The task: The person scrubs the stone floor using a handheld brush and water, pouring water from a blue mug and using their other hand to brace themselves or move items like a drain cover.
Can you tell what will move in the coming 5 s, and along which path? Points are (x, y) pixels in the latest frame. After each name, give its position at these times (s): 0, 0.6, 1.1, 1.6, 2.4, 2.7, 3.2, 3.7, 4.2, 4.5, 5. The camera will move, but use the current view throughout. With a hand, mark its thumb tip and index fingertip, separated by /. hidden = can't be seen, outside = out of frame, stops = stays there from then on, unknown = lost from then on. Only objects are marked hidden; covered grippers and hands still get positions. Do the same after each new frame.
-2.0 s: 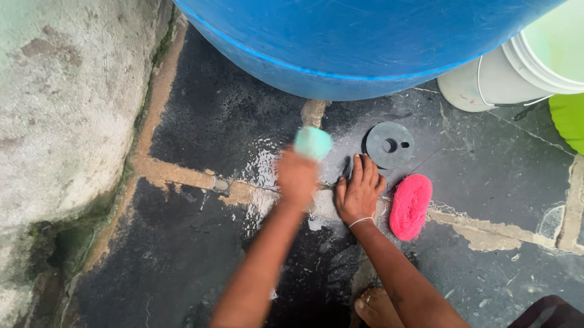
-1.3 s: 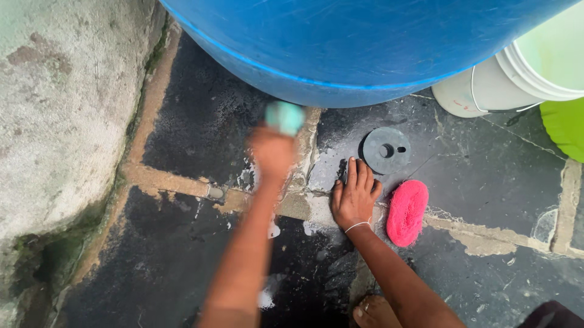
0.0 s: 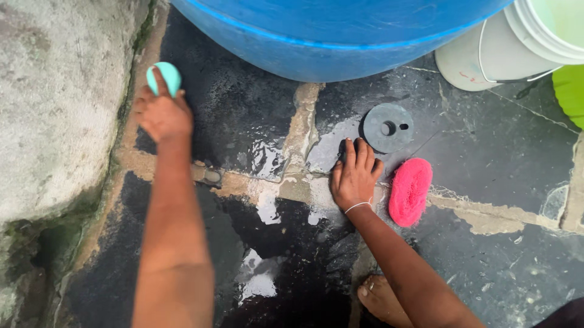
mint green scrub brush: (164, 89) (214, 96) (327, 157) (177, 84) (245, 246) (237, 301) (270, 237) (270, 288) (316, 152) (262, 210) (261, 217)
left hand: (189, 93)/(160, 69) (233, 105)/(213, 99) (332, 169)/(326, 144) (194, 94)/(174, 68) (263, 249)/(239, 230) (248, 321)/(198, 324) outside outside outside outside outside
right hand: (339, 164)/(350, 140) (341, 164)/(353, 140) (335, 166)/(350, 141) (334, 166)/(348, 141) (321, 162)/(329, 138) (261, 269)/(259, 238) (285, 245)/(271, 239) (285, 298)/(270, 284) (316, 171)/(310, 147) (268, 222)/(276, 202) (271, 232)/(275, 214)

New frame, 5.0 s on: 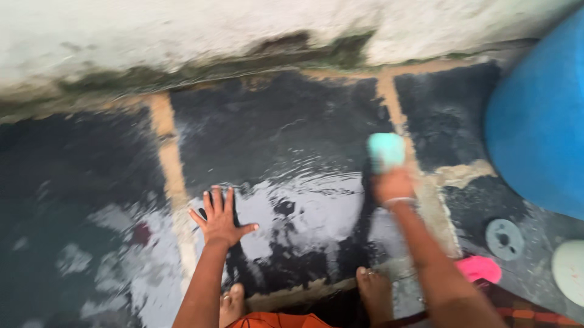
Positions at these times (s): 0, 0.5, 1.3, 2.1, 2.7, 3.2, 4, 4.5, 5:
mint green scrub brush: (388, 159) (268, 219) (336, 181) (397, 151) (395, 141) (280, 151) (328, 85) (285, 76) (347, 120)
left hand: (258, 231)/(229, 189) (246, 237)/(203, 198) (248, 237)/(202, 196) (251, 239)/(204, 198) (251, 233)/(205, 192) (253, 209)/(205, 169) (253, 199)/(204, 159) (252, 198)/(203, 160) (251, 203)/(204, 163)
right hand: (377, 174)/(390, 171) (274, 231)/(277, 224) (332, 200)/(340, 193) (377, 165)/(400, 156) (380, 159)/(394, 150) (281, 160)/(291, 162) (314, 105)/(330, 102) (282, 92)/(292, 83) (338, 141)/(354, 135)

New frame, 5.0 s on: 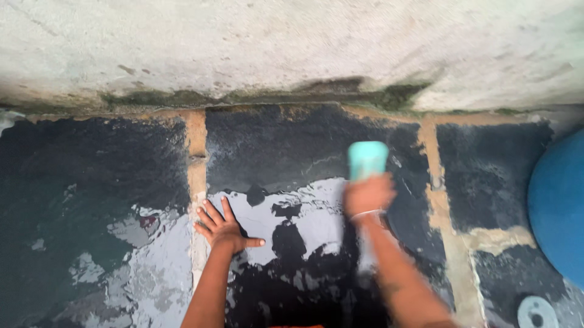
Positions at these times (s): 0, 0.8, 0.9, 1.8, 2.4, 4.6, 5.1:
mint green scrub brush: (368, 167) (400, 224) (327, 229) (231, 284) (213, 183) (209, 303) (211, 314)
left hand: (264, 245)/(221, 198) (225, 269)/(177, 239) (223, 270)/(175, 240) (192, 302)/(163, 271) outside/(146, 300) unknown
right hand: (356, 186)/(373, 181) (381, 235)/(406, 238) (318, 251)/(331, 244) (244, 308)/(229, 279) (224, 203)/(209, 177) (230, 317)/(207, 287) outside/(208, 297)

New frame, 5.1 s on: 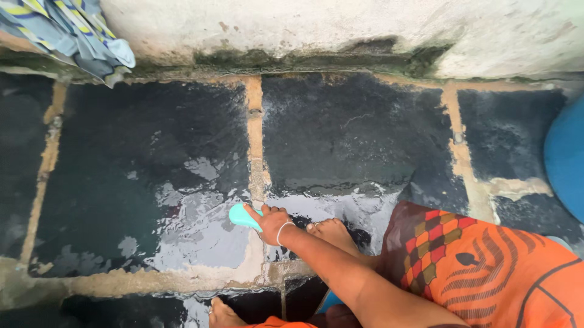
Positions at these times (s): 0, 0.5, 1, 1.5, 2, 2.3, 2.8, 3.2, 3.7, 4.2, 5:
mint green scrub brush: (250, 217) (292, 170) (362, 146) (274, 157) (219, 170) (179, 180) (234, 151) (214, 177) (217, 176) (212, 175) (203, 255)
blue plastic mug: hidden (79, 282) (331, 224) (214, 239) (255, 244) (36, 294) outside stops
right hand: (264, 234)/(247, 203) (296, 176)/(303, 164) (362, 148)/(346, 149) (284, 157)/(271, 165) (236, 202)/(225, 218) (190, 173)/(182, 187) (232, 151)/(236, 153) (220, 190)/(217, 163) (222, 191)/(216, 162) (218, 190)/(213, 160) (218, 266)/(198, 246)

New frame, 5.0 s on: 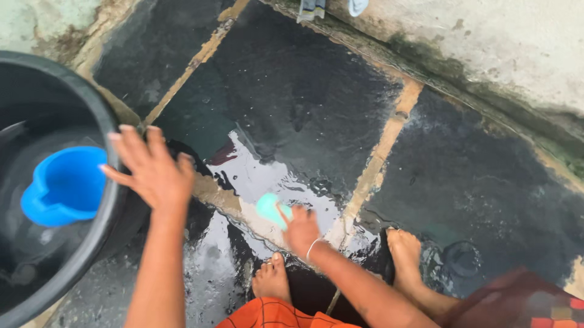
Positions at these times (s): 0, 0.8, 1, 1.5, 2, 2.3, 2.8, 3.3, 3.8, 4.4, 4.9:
mint green scrub brush: (277, 213) (394, 96) (447, 125) (381, 91) (377, 88) (330, 92) (471, 180) (331, 162) (333, 159) (383, 91) (227, 143)
large black plastic tub: (50, 187) (106, 144) stops
left hand: (187, 161)/(155, 133) (256, 196)/(213, 159) (257, 193)/(214, 156) (260, 193)/(217, 156) (258, 194)/(215, 157) (258, 194)/(214, 156) (252, 197)/(208, 160) (255, 195)/(213, 159) (265, 205)/(223, 165) (260, 208)/(218, 168) (258, 207)/(217, 168)
right hand: (283, 231)/(279, 203) (382, 106)/(398, 98) (423, 126)/(458, 114) (372, 102)/(392, 81) (360, 99)/(380, 90) (330, 111)/(344, 82) (446, 181)/(475, 184) (333, 179)/(341, 155) (321, 179)/(341, 170) (365, 105)/(386, 82) (238, 154)/(236, 126)

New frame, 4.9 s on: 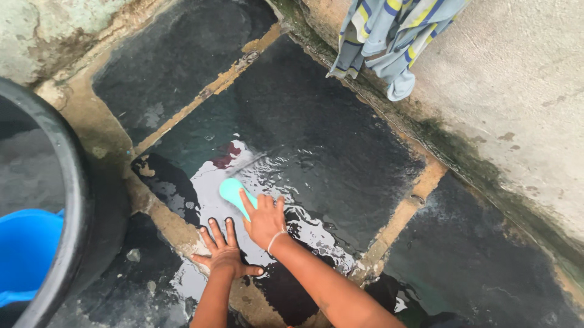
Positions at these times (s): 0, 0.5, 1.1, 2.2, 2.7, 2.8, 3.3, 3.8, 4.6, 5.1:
mint green scrub brush: (242, 200) (439, 180) (289, 133) (322, 257) (213, 235) (213, 184) (397, 161) (174, 211) (253, 134) (309, 108)
large black plastic tub: (44, 205) (44, 205) (44, 205) outside outside outside outside outside outside outside
left hand: (264, 275)/(227, 221) (265, 275)/(226, 221) (266, 276)/(229, 222) (119, 250)/(58, 227) (136, 250)/(95, 250) (134, 254)/(93, 256) (124, 256)/(85, 259) (125, 255)/(86, 260) (130, 250)/(90, 262) (132, 245)/(91, 254)
right hand: (252, 212)/(255, 182) (417, 185)/(449, 172) (291, 152)/(301, 121) (324, 278)/(320, 250) (230, 236)/(208, 224) (227, 195)/(216, 173) (377, 166)/(407, 150) (190, 222)/(173, 196) (246, 157)/(264, 135) (302, 127)/(320, 99)

